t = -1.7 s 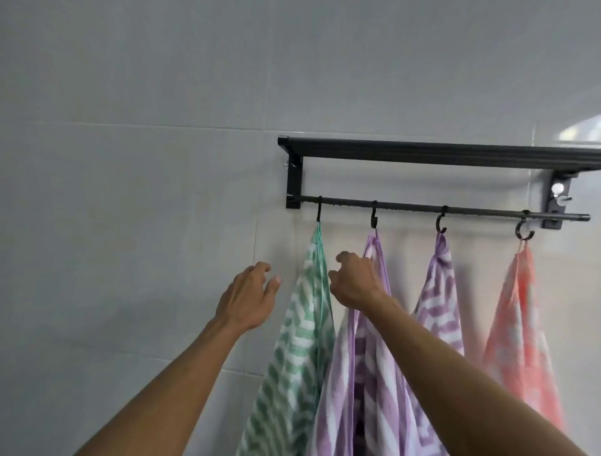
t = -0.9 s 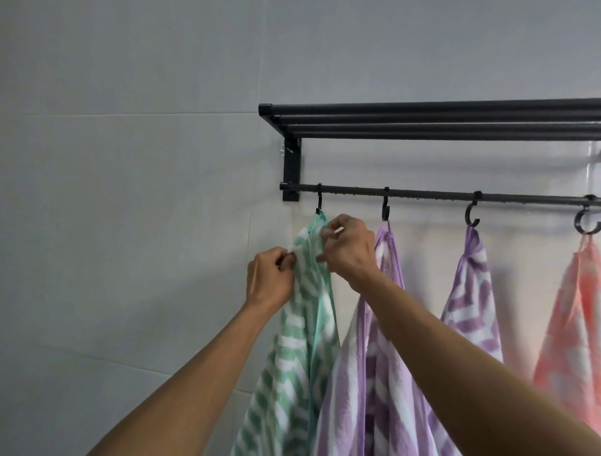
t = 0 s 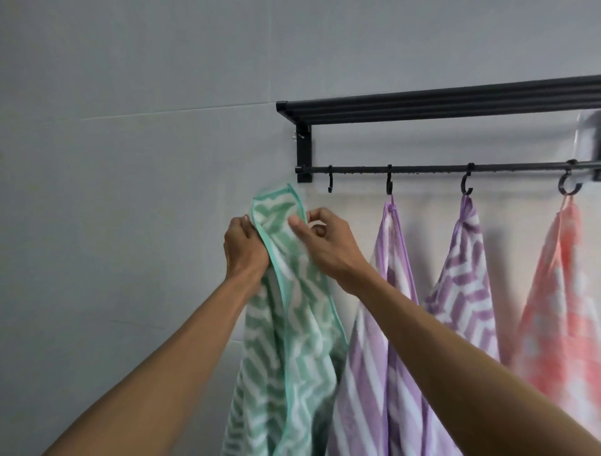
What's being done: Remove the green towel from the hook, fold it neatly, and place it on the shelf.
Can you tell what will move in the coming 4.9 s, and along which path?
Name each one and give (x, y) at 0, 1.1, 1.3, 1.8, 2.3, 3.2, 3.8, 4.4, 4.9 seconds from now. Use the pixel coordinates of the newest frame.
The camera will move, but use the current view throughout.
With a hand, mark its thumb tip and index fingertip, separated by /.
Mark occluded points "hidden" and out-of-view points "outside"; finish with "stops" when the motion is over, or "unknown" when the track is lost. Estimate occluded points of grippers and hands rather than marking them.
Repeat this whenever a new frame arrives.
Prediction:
green chevron towel: (286, 343) outside outside outside outside outside outside outside outside
left hand: (249, 219)/(257, 228) (454, 322)/(438, 367) (565, 283)/(547, 333) (555, 339)/(488, 338) (530, 374)/(534, 377) (556, 425)/(549, 423) (564, 411)/(527, 412) (508, 328)/(470, 346) (509, 330)/(497, 331)
right hand: (290, 217)/(300, 226) (456, 356)/(474, 399) outside outside outside/(593, 452) (561, 371)/(562, 360) outside outside outside

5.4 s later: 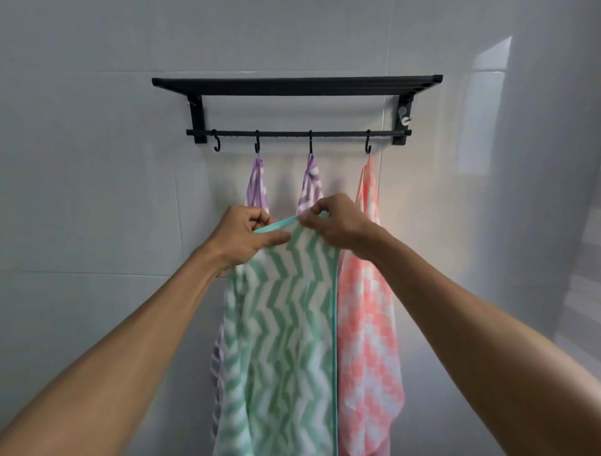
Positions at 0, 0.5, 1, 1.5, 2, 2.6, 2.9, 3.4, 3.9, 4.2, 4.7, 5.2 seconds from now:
green chevron towel: (282, 343) (304, 335) (293, 344) (280, 362) (307, 324) (302, 343) (299, 355) (315, 362) (280, 348) (267, 345) (281, 333) (272, 350)
left hand: (290, 236)/(274, 235) (246, 232)/(236, 240) (218, 233)/(206, 251) (302, 235)/(291, 239) (233, 251)/(227, 269) (278, 246)/(279, 247) (274, 247)/(272, 246) (277, 240)/(287, 238) (220, 228)/(233, 212) (169, 240)/(188, 230) (161, 217)/(173, 213) (148, 240)/(161, 240)
right hand: (300, 215)/(304, 226) (367, 194)/(371, 199) (394, 183)/(395, 186) (301, 247)/(304, 247) (364, 221)/(358, 226) (310, 258)/(293, 235) (292, 242)/(297, 250) (278, 243)/(291, 248) (297, 331)/(301, 331) (354, 318)/(365, 309) (367, 220)/(375, 204) (338, 223)/(352, 222)

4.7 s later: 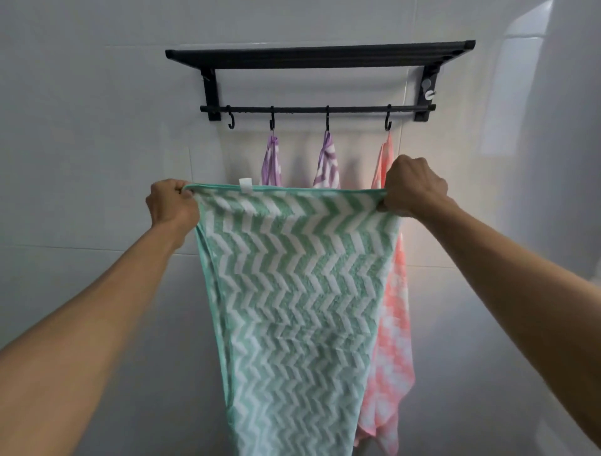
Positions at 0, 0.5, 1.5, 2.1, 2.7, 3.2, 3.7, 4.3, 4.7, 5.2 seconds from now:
green chevron towel: (296, 310) (287, 326) (283, 320) (300, 332) (285, 356) (306, 314) (299, 388) (291, 368) (285, 369) (269, 372)
left hand: (178, 194)/(190, 190) (166, 217)/(178, 217) (168, 203)/(177, 199) (213, 245)/(217, 263) (218, 295)/(213, 296) (231, 323)/(218, 338) (214, 303)/(219, 302) (209, 309)/(211, 307) (196, 274)/(193, 277) (189, 256)/(170, 247)
right hand: (386, 200)/(396, 183) (356, 202)/(371, 201) (363, 184)/(366, 187) (377, 213)/(379, 222) (355, 318)/(358, 325) (347, 318)/(342, 319) (372, 286)/(359, 293) (357, 283)/(353, 293) (356, 258)/(353, 269) (356, 253)/(358, 260)

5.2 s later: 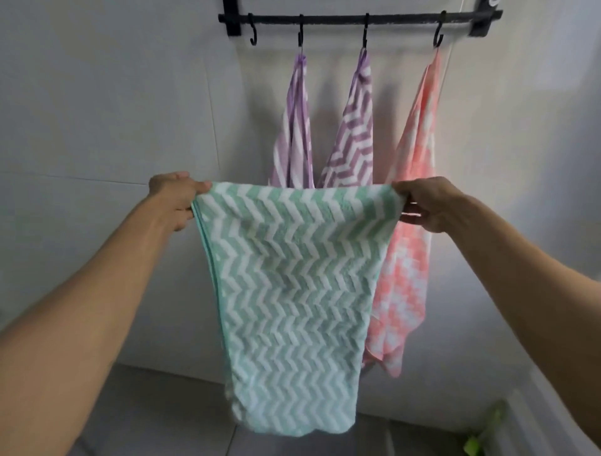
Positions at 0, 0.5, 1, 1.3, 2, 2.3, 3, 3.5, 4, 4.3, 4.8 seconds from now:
green chevron towel: (296, 296) (310, 286) (315, 284) (313, 289) (303, 307) (306, 244) (326, 300) (310, 287) (305, 253) (305, 273) (304, 222)
left hand: (216, 184)/(196, 175) (226, 172)/(214, 174) (233, 180)/(226, 180) (232, 185)/(224, 184) (229, 222)/(216, 208) (237, 180)/(234, 171) (243, 202)/(249, 214) (235, 214)/(226, 223) (234, 187)/(214, 178) (236, 226)/(228, 199) (235, 194)/(230, 181)
right hand: (389, 188)/(389, 195) (406, 173)/(407, 180) (413, 176)/(418, 175) (406, 186)/(406, 185) (396, 222)/(399, 216) (400, 186)/(401, 167) (415, 214)/(389, 224) (386, 232)/(383, 238) (386, 177)/(398, 175) (389, 216)/(388, 200) (390, 209)/(379, 192)

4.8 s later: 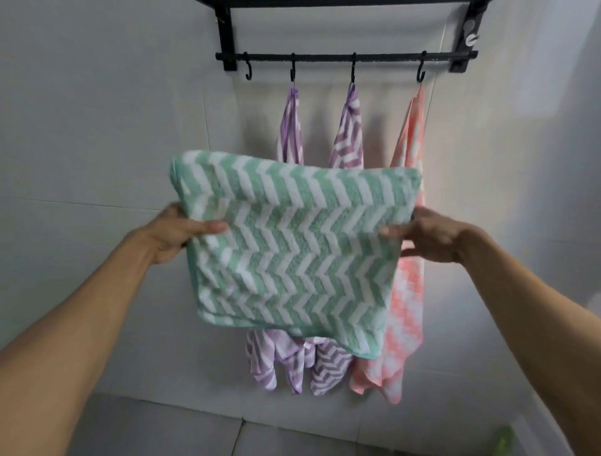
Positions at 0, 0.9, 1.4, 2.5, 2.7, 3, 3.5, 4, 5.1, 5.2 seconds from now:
green chevron towel: (296, 249) (301, 324) (292, 186) (276, 296) (264, 318) (248, 308) (251, 222) (255, 122) outside outside
left hand: (228, 225)/(224, 210) (229, 298)/(232, 292) (170, 155)/(173, 135) (180, 258)/(198, 278) (194, 295)/(200, 309) (170, 283)/(174, 291) (128, 178)/(136, 203) (35, 6)/(40, 86) outside outside
right hand: (379, 237)/(369, 218) (376, 291)/(359, 293) (400, 169)/(408, 162) (359, 255)/(340, 278) (321, 296)/(316, 302) (301, 291)/(305, 294) (328, 191)/(333, 190) (398, 51)/(395, 84) outside outside

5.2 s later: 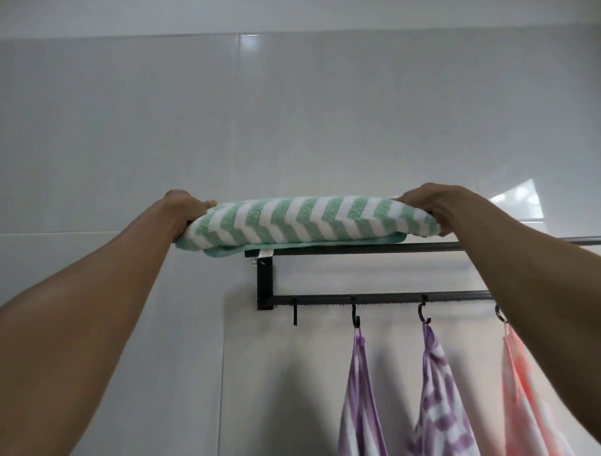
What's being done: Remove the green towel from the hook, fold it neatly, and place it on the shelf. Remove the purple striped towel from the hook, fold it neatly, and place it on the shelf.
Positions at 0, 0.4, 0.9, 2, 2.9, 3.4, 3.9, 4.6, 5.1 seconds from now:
green chevron towel: (308, 224) (308, 225) (314, 224) (325, 223) (315, 226) stops
purple striped towel: (361, 409) (361, 409) (361, 409) (361, 409) (361, 409) outside outside outside hidden
left hand: (219, 206)/(196, 215) (215, 233)/(219, 240) (219, 220)/(222, 235) (257, 194)/(245, 229) outside (353, 398)/(343, 423) (323, 350)/(322, 374) (410, 396)/(412, 434) unknown
right hand: (388, 209)/(396, 217) (406, 223)/(405, 234) (415, 225)/(412, 235) (520, 214)/(495, 224) (435, 448)/(429, 454) (373, 382)/(366, 382) (391, 326)/(386, 331) outside unknown

